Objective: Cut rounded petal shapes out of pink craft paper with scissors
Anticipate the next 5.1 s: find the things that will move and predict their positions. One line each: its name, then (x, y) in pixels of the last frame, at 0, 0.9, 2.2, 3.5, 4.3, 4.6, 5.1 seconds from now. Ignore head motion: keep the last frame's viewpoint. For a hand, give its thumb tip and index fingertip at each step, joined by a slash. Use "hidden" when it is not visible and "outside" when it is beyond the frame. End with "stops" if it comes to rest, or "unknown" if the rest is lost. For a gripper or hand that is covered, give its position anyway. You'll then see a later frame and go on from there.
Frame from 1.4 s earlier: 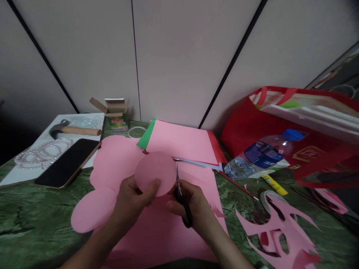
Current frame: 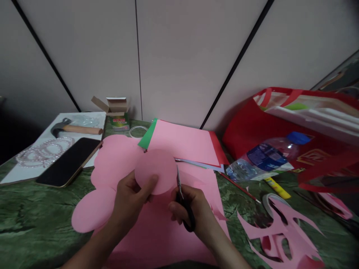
black-handled scissors: (182, 199) (188, 195) (188, 194) (255, 181) (225, 206) (179, 211) (182, 209)
round pink paper petal: (156, 172) (163, 179) (158, 177) hidden hidden hidden hidden
pink paper sheet with curved cutouts: (197, 183) (197, 183) (197, 183) (190, 198) (155, 160) (148, 156) (152, 161)
left hand: (156, 176)/(150, 188) (161, 179)/(154, 196) (153, 173)/(148, 190) (153, 182)/(157, 186) (150, 169)/(138, 177) (150, 172)/(137, 171) (161, 179)/(147, 186)
right hand: (165, 205)/(173, 206) (170, 195)/(176, 192) (172, 194)/(177, 189) (231, 175)/(244, 164) (201, 198)/(210, 184) (161, 236)/(166, 211) (162, 226)/(167, 207)

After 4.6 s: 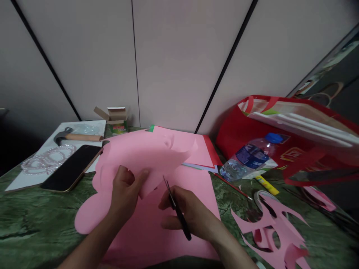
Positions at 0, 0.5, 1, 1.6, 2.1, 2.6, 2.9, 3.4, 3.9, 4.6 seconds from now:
black-handled scissors: (175, 205) (177, 202) (174, 202) (179, 198) (180, 198) (180, 195) stops
pink paper sheet with curved cutouts: (147, 158) (150, 163) (149, 165) (151, 168) (154, 168) stops
left hand: (149, 172)/(137, 172) (158, 178)/(146, 185) (163, 182)/(151, 195) (167, 185)/(159, 204) (164, 186)/(150, 200) (165, 186)/(149, 198) (166, 188)/(151, 201) (166, 186)/(152, 197) (165, 186)/(151, 195) (164, 185)/(151, 192)
right hand: (159, 226)/(163, 206) (160, 217)/(164, 203) (157, 208)/(164, 198) (161, 203)/(164, 189) (161, 203)/(165, 184) (161, 199)/(168, 190) (164, 196)/(167, 180) (166, 196)/(167, 185) (163, 198)/(168, 189) (162, 205)/(168, 191)

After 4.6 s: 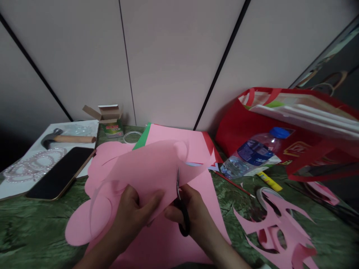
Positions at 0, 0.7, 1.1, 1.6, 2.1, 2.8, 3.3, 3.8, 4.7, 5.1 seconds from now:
pink paper sheet with curved cutouts: (150, 172) (152, 172) (152, 172) (151, 173) (151, 173) (153, 175) (159, 177) (151, 174) (149, 170) (155, 176)
left hand: (161, 190)/(146, 198) (164, 192)/(147, 200) (164, 192)/(148, 199) (164, 191)/(150, 197) (163, 191)/(149, 197) (157, 187)/(152, 189) unknown
right hand: (159, 214)/(166, 196) (161, 211)/(169, 196) (162, 209)/(171, 196) (162, 208)/(174, 200) (163, 208)/(175, 203) (164, 207)/(171, 203) (165, 200)/(173, 208) (158, 208)/(169, 206) (160, 202)/(160, 192) (162, 206)/(169, 198)

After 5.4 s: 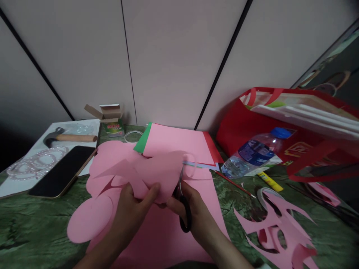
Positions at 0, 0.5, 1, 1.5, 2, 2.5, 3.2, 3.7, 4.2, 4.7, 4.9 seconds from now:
left hand: (159, 183)/(156, 188) (159, 185)/(152, 188) (160, 184)/(148, 185) (157, 183)/(143, 184) (155, 182)/(143, 184) (159, 186)/(144, 186) (157, 182)/(140, 183) (157, 183)/(137, 182) (156, 181)/(140, 178) (153, 179)/(135, 159) (150, 174)/(138, 156)
right hand: (164, 203)/(171, 195) (165, 198)/(167, 196) (164, 198)/(168, 199) (164, 198)/(170, 200) (164, 198)/(172, 201) (165, 202)/(170, 198) (164, 199)/(171, 199) (165, 199)/(173, 198) stops

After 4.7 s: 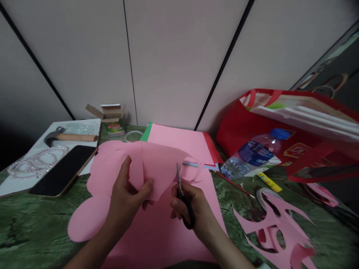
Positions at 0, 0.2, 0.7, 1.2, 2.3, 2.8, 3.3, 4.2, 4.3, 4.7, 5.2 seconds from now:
pink paper sheet with curved cutouts: (158, 167) (154, 169) (152, 173) (153, 174) (153, 172) (153, 171) (153, 169) (149, 171) stops
left hand: (154, 178)/(136, 158) (151, 173)/(139, 156) (157, 184)/(156, 181) (157, 187)/(152, 180) (157, 184)/(148, 172) (156, 184)/(150, 175) (155, 180)/(153, 181) (161, 182)/(157, 186) (160, 183)/(156, 183) (160, 184)/(152, 176) (160, 187)/(153, 178)
right hand: (167, 199)/(175, 202) (166, 199)/(174, 200) (164, 200)/(170, 198) (163, 204)/(172, 197) (164, 201)/(173, 198) (166, 201)/(173, 199) (166, 199)/(173, 201) (161, 203)/(168, 202) (162, 205)/(167, 199) (162, 209)/(173, 201) (161, 207)/(173, 202)

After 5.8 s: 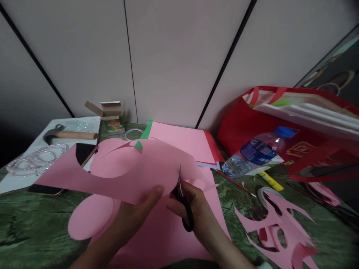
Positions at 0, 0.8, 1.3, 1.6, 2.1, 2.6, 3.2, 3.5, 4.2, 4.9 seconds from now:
pink paper sheet with curved cutouts: (151, 171) (151, 169) (149, 166) (149, 165) (149, 164) (144, 170) (147, 173) stops
left hand: (160, 186)/(153, 180) (164, 182)/(160, 183) (155, 184)/(153, 174) (156, 182)/(153, 173) (153, 180)/(153, 177) (158, 182)/(154, 194) (159, 188)/(153, 192) (159, 190)/(152, 196) stops
right hand: (163, 204)/(172, 199) (165, 202)/(168, 197) (166, 201)/(168, 197) (168, 200)/(169, 197) (167, 200)/(169, 199) (159, 208)/(162, 203) (159, 209)/(170, 204) (161, 210)/(169, 204) stops

